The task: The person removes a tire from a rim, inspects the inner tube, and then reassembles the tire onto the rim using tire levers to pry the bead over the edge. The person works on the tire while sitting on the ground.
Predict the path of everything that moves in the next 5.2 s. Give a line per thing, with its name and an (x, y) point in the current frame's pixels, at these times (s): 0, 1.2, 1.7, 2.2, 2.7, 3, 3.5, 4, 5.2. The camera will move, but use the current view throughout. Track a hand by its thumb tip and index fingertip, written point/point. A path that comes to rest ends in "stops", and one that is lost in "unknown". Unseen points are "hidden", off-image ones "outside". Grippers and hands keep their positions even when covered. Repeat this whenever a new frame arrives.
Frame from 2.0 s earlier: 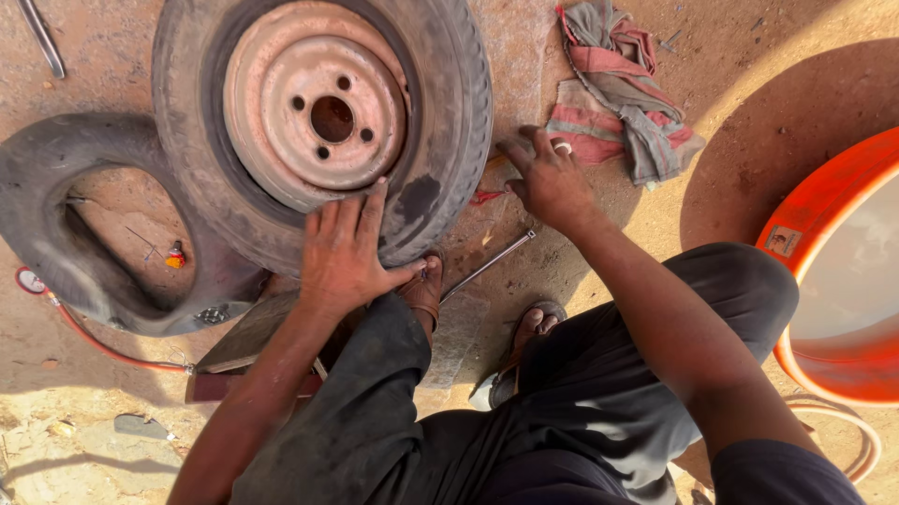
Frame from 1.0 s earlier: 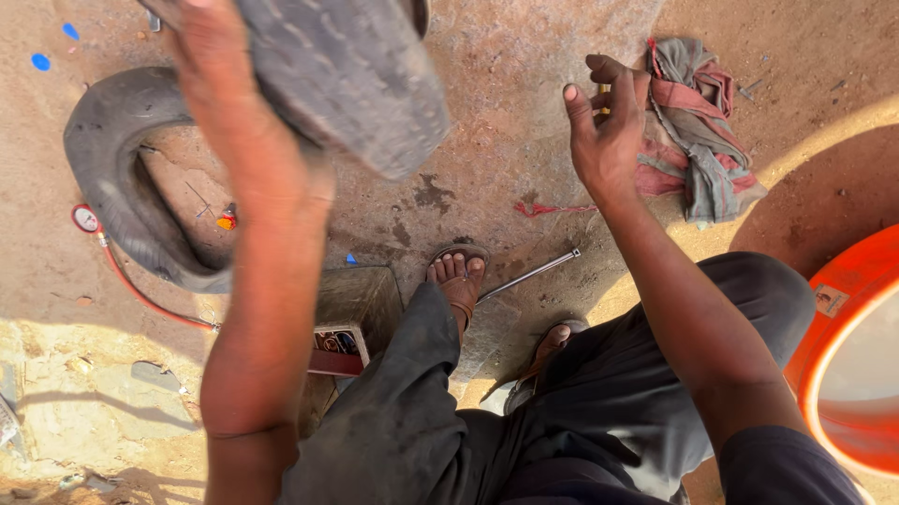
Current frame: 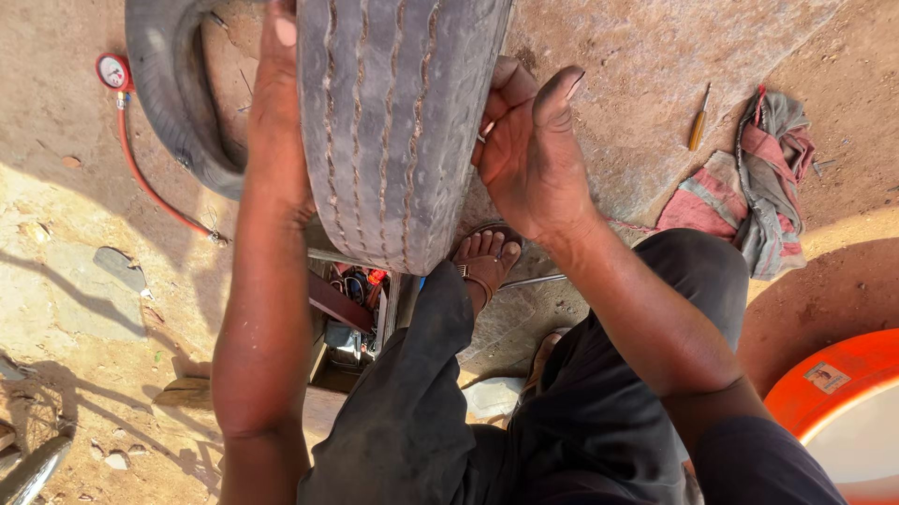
worn tire with rusty steel rim: (393, 119) (521, 142) (524, 131) (532, 127) (529, 113) (533, 114) (540, 123) (580, 146) (590, 168)
red and grey rag: (751, 182) (743, 210) (805, 202) hidden hidden hidden hidden hidden hidden
left hand: (294, 28)/outside (552, 60)/outside (546, 55)/outside (539, 40)/outside (506, 29)/outside (491, 36)/outside (500, 19)/outside outside (530, 65)/outside
right hand: (578, 80)/(471, 79) (761, 231)/(779, 215) (795, 198)/outside (654, 128)/(523, 96) (551, 183)/(464, 158) (501, 306)/(448, 275) (534, 225)/(484, 190) (720, 151)/(641, 66) (554, 214)/(452, 150)

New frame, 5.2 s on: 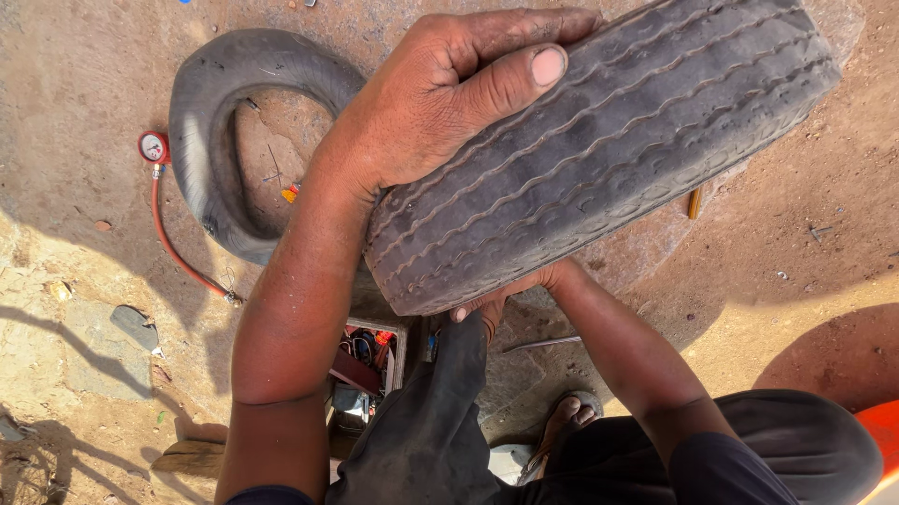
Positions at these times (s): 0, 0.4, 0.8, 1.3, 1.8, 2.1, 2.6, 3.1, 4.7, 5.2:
worn tire with rusty steel rim: (597, 161) (598, 160) (577, 143) (588, 149) (586, 146) (569, 137) (551, 136) (533, 126) (571, 142) (584, 148)
left hand: (551, 74)/(579, 27) (537, 89)/(564, 44) (504, 47)/(539, 15) (517, 49)/(551, 15) (495, 43)/(518, 30) (508, 74)/outside (480, 81)/(499, 2) (501, 74)/outside (571, 105)/outside (505, 48)/outside
right hand: (559, 223)/(466, 172) (739, 193)/(646, 87) (464, 314)/(447, 275) (539, 194)/(478, 175) (706, 157)/(626, 127) (607, 199)/(525, 144) (612, 177)/(623, 69) (530, 179)/(490, 174) (593, 206)/(572, 161) (692, 169)/(605, 109)

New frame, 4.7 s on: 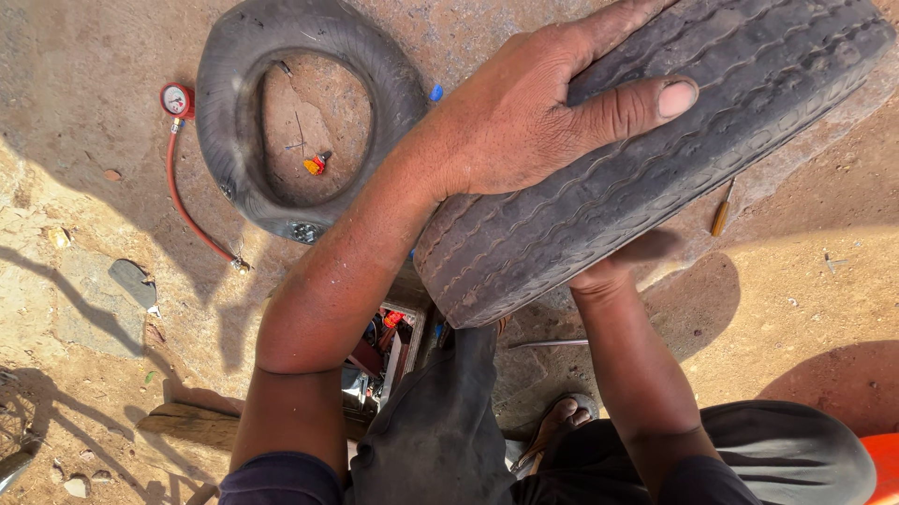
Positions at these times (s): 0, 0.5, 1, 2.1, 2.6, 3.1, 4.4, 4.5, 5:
worn tire with rusty steel rim: (646, 154) (640, 163) (647, 121) (656, 126) (664, 138) (676, 142) (701, 161) (699, 157) (689, 161)
left hand: (667, 116)/(672, 4) (600, 51)/outside (594, 66)/outside (591, 91)/(638, 5) outside/(601, 5) (632, 92)/(663, 16) (665, 157)/(706, 76) (662, 155)/(707, 73) (636, 143)/(676, 74)
right hand: (622, 222)/(601, 175) (737, 197)/(654, 128) (661, 205)/(572, 143) (708, 214)/(631, 131) (664, 216)/(594, 162) (578, 278)/(532, 219) (518, 262)/(518, 230) (512, 261)/(513, 229) (551, 263)/(551, 231)

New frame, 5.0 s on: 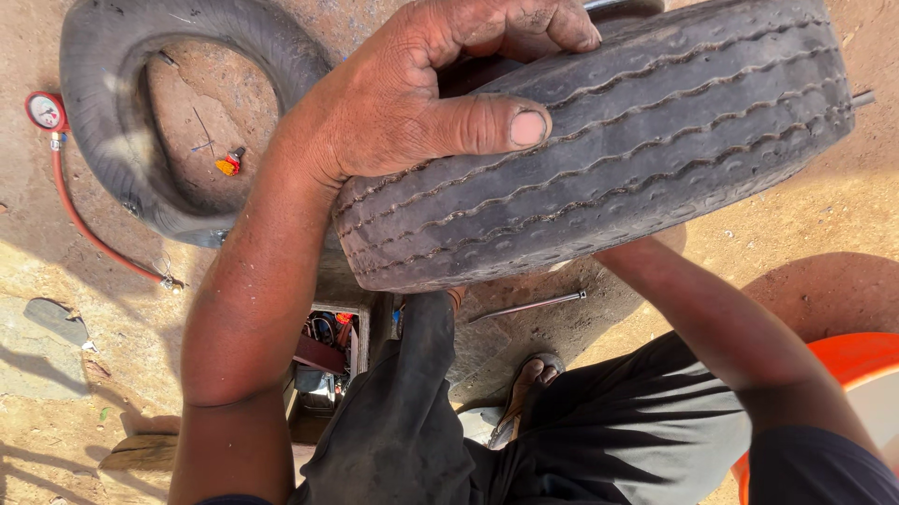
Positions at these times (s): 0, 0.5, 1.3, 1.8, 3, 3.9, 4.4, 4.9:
worn tire with rusty steel rim: (597, 147) (601, 149) (609, 147) (577, 137) (528, 159) (491, 122) (516, 116) (501, 155)
left hand: (532, 138)/(568, 43) (509, 136)/(544, 44) (499, 142)/(539, 50) (437, 51)/(455, 100) (461, 43)/(433, 81) (469, 47)/(448, 31) (467, 72)/(471, 32) (483, 60)/outside
right hand: (503, 239)/(500, 204) (500, 240)/(497, 207) (481, 250)/(477, 217) (437, 287)/(425, 253) (484, 203)/(487, 174) (553, 169)/(552, 149) (482, 213)/(481, 203) (452, 273)/(450, 265)

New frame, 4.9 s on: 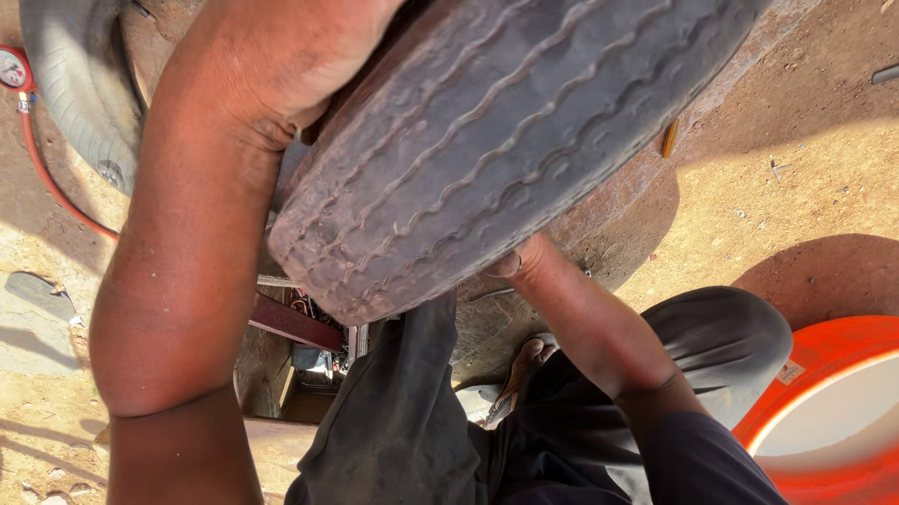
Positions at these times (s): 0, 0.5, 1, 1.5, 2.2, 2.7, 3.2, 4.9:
worn tire with rusty steel rim: (506, 140) (523, 172) (540, 174) (500, 159) (619, 245) (619, 241) (702, 147) (613, 109)
red and grey rag: hidden hidden hidden (562, 381) hidden hidden (537, 309) (537, 309)
left hand: (488, 45)/outside (565, 86)/outside (591, 80)/outside (537, 47)/outside (533, 104)/(473, 58) (525, 125)/(489, 114) (676, 121)/(679, 54) (509, 307)/(545, 293)
right hand: (449, 260)/(447, 251) (461, 183)/(462, 172) (461, 201)/(459, 192) (549, 369)/(532, 358) outside/(806, 203) (856, 328)/(783, 253) (868, 331)/(825, 213) outside

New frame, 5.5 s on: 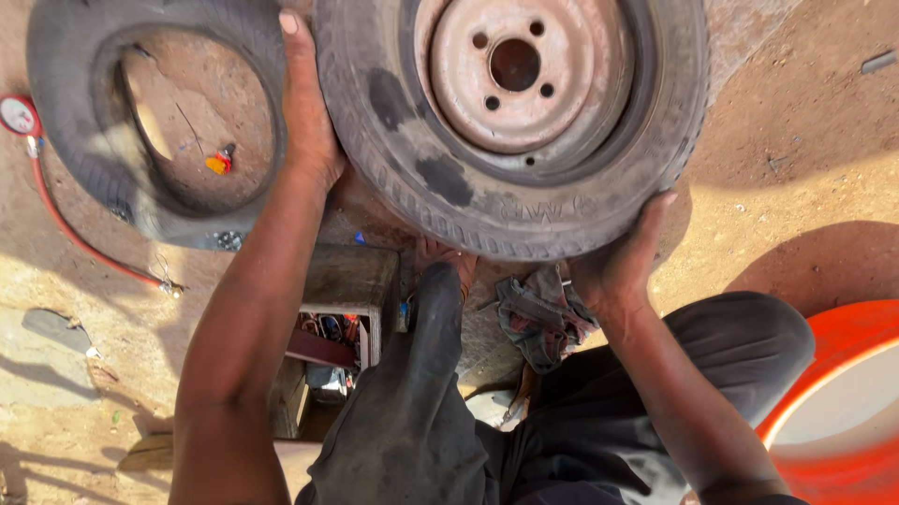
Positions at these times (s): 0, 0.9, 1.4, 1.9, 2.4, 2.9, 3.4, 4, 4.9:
worn tire with rusty steel rim: (513, 77) (494, 27) (483, 47) (477, 32) (476, 40) (487, 26) (501, 26) (501, 63) (328, 175)
flat steel tire lever: hidden hidden hidden (282, 8) outside outside (648, 109) (628, 136) (631, 121)
right hand: (664, 203)/(606, 170) (514, 98)/(565, 35) (515, 135)/(543, 94) (539, 91)/(576, 38) outside (613, 0)/outside (729, 147)/(668, 97) (648, 168)/(673, 167) (651, 160)/(689, 170)

